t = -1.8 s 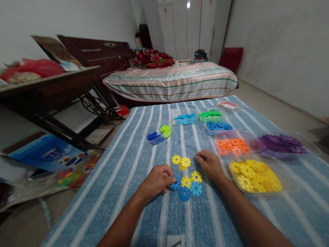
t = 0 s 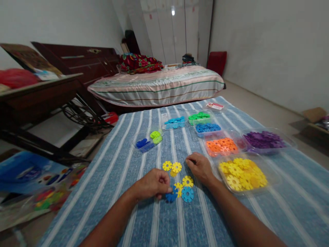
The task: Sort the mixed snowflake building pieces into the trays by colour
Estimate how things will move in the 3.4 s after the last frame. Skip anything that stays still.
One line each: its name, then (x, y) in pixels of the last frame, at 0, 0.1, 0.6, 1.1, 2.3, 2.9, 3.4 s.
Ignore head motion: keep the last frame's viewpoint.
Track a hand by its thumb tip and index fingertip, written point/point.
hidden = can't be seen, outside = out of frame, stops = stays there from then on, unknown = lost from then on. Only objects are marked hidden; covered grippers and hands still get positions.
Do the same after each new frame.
blue snowflake piece: (172, 193) (178, 175) hidden hidden hidden hidden hidden
light blue snowflake piece: (188, 194) (188, 194) (188, 194) (189, 194) (178, 121) hidden hidden
left hand: (174, 192)/(168, 189) (179, 172)/(173, 171) (195, 157)/(193, 159) (188, 201)/(188, 191) (175, 121)/(172, 123) (163, 162)/(161, 165) (166, 168)/(163, 169)

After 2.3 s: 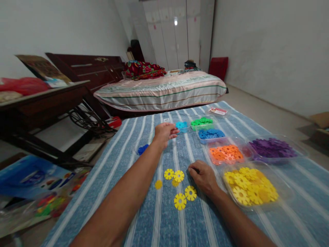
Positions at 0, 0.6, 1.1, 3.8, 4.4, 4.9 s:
large yellow snowflake piece: (179, 176) (179, 176) (179, 176) hidden (180, 176) (184, 172)
left hand: (177, 127)/(175, 129) (166, 170)/(163, 173) (168, 177)/(165, 177) (205, 162)/(206, 163) (179, 180)/(178, 176) (185, 169)/(182, 172)

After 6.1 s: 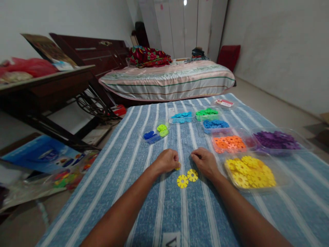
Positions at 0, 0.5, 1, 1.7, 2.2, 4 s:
left hand: (179, 166)/(177, 166) (228, 150)/(228, 154) (200, 147)/(200, 150) (174, 164)/(172, 164) (230, 153)/(230, 151) (214, 153)/(212, 156)

